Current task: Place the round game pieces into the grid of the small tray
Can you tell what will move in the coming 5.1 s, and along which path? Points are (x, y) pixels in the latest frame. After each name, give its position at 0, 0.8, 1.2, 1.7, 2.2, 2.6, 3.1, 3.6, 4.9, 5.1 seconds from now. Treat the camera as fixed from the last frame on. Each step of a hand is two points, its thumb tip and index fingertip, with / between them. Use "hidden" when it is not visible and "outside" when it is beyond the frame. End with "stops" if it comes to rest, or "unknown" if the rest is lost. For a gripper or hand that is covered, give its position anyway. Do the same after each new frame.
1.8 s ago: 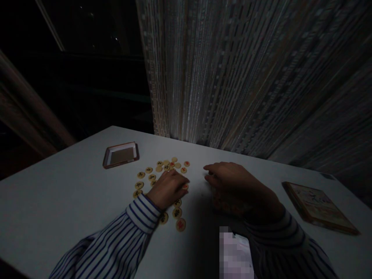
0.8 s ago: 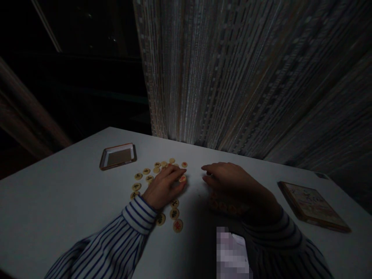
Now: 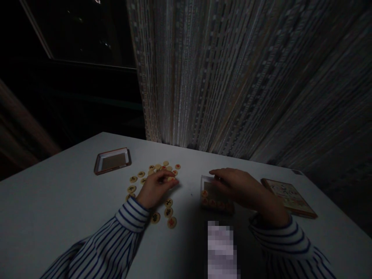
round wooden game piece with red character: (171, 179) (207, 173) (211, 175) (210, 179) (214, 184) (214, 189) (213, 192) stops
left hand: (178, 180)/(175, 178) (206, 171)/(204, 167) (209, 174)/(207, 171) (209, 179)/(208, 177) (204, 199)/(201, 184) (202, 204)/(204, 193) (203, 204)/(205, 196) stops
right hand: (216, 182)/(209, 174) (218, 176)/(210, 170) (211, 178)/(205, 172) (209, 183)/(206, 180) (214, 186)/(214, 186) (217, 191)/(215, 190) (215, 193)/(214, 193) (216, 194)/(214, 195) (218, 196)/(214, 197) (219, 199)/(215, 198)

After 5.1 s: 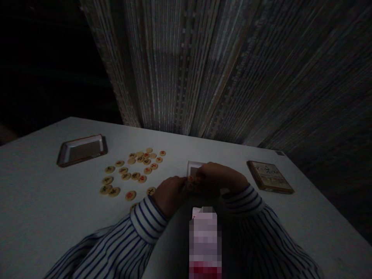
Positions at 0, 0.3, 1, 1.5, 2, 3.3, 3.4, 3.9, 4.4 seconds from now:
round wooden game piece with red character: (148, 171) (148, 171) (148, 171) hidden hidden (149, 166) (149, 165) (152, 160) (168, 165)
left hand: (189, 188)/(190, 182) (188, 190)/(189, 181) (181, 174)/(184, 175) (155, 155)/(155, 154) (149, 166)/(148, 159) (150, 166)/(150, 166) (151, 165)/(151, 164) (154, 162)/(153, 156) (168, 170)/(169, 163)
right hand: (205, 183)/(201, 183) (203, 180)/(201, 181) (203, 146)/(197, 142) (200, 147)/(194, 143) (188, 149)/(182, 145) (188, 154)/(182, 151) (189, 154)/(183, 151) (196, 153)/(191, 149) (211, 162)/(203, 159)

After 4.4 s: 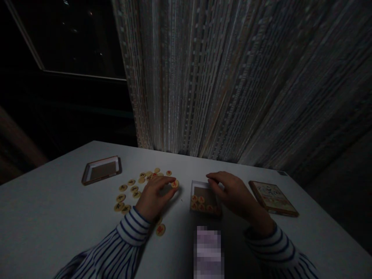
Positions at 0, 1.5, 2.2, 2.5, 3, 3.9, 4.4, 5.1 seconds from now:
round wooden game piece with red character: (175, 184) (201, 188) (207, 186) (209, 189) (209, 194) (208, 199) stops
left hand: (175, 188)/(176, 181) (201, 193)/(201, 186) (197, 196)/(196, 185) (193, 196)/(193, 189) (194, 206)/(196, 194) (192, 211)/(194, 198) stops
right hand: (211, 181)/(205, 178) (204, 188)/(199, 187) (209, 186)/(204, 186) (212, 187)/(206, 188) (213, 193)/(207, 194) (213, 197)/(207, 196) stops

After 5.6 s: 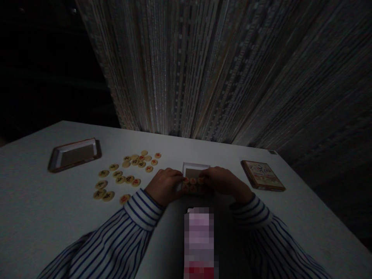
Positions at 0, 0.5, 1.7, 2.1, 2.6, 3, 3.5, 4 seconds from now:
left hand: (183, 192)/(186, 180) (183, 192)/(186, 180) (184, 191)/(186, 180) (184, 191)/(186, 180) (184, 190)/(186, 180) (183, 191)/(186, 180) (179, 174)/(181, 171) (179, 167)/(180, 168)
right hand: (205, 180)/(200, 179) (205, 183)/(198, 181) (200, 180)/(196, 176) (195, 181)/(194, 180) (196, 181)/(194, 182) (196, 181)/(193, 179) (208, 156)/(202, 153) (219, 165)/(212, 157)

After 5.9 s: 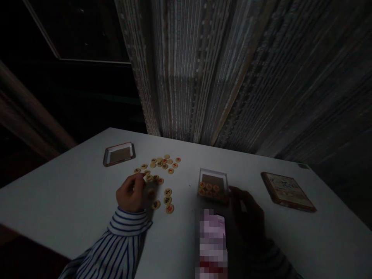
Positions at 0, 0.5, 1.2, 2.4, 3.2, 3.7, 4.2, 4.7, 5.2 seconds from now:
left hand: (142, 174)/(145, 175) (136, 169)/(141, 170) (132, 154)/(136, 157) (135, 157)/(138, 162) (133, 155)/(134, 156) (127, 152)/(129, 157) (127, 144)/(130, 148) (144, 152)/(144, 153) (145, 158)/(145, 155)
right hand: (233, 194)/(228, 189) (227, 195)/(223, 191) (204, 157)/(200, 153) (189, 150)/(186, 147) (187, 155)/(185, 150) unknown

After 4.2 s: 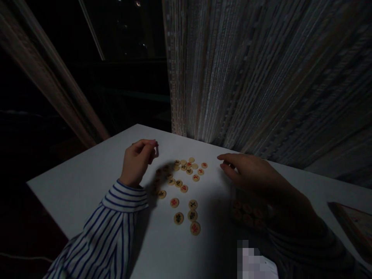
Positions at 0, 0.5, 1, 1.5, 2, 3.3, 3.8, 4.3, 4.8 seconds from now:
round wooden game piece with red character: (204, 165) (204, 165) (204, 165) (200, 165) (195, 165) (191, 158) (190, 158) (183, 157) (183, 157)
left hand: (154, 142)/(156, 147) (170, 152)/(169, 154) (169, 159)/(169, 155) (167, 158)/(169, 155) (168, 159)/(170, 156) (167, 159)/(170, 156) (168, 156)/(171, 153) (177, 157)/(181, 155) (180, 158)/(181, 156)
right hand: (223, 165)/(217, 158) (221, 163)/(215, 156) (208, 162)/(205, 158) (198, 161)/(195, 157) (196, 168)/(194, 165) (189, 161)/(187, 160) (189, 163)/(188, 159) (181, 161)/(181, 155) (182, 161)/(182, 156)

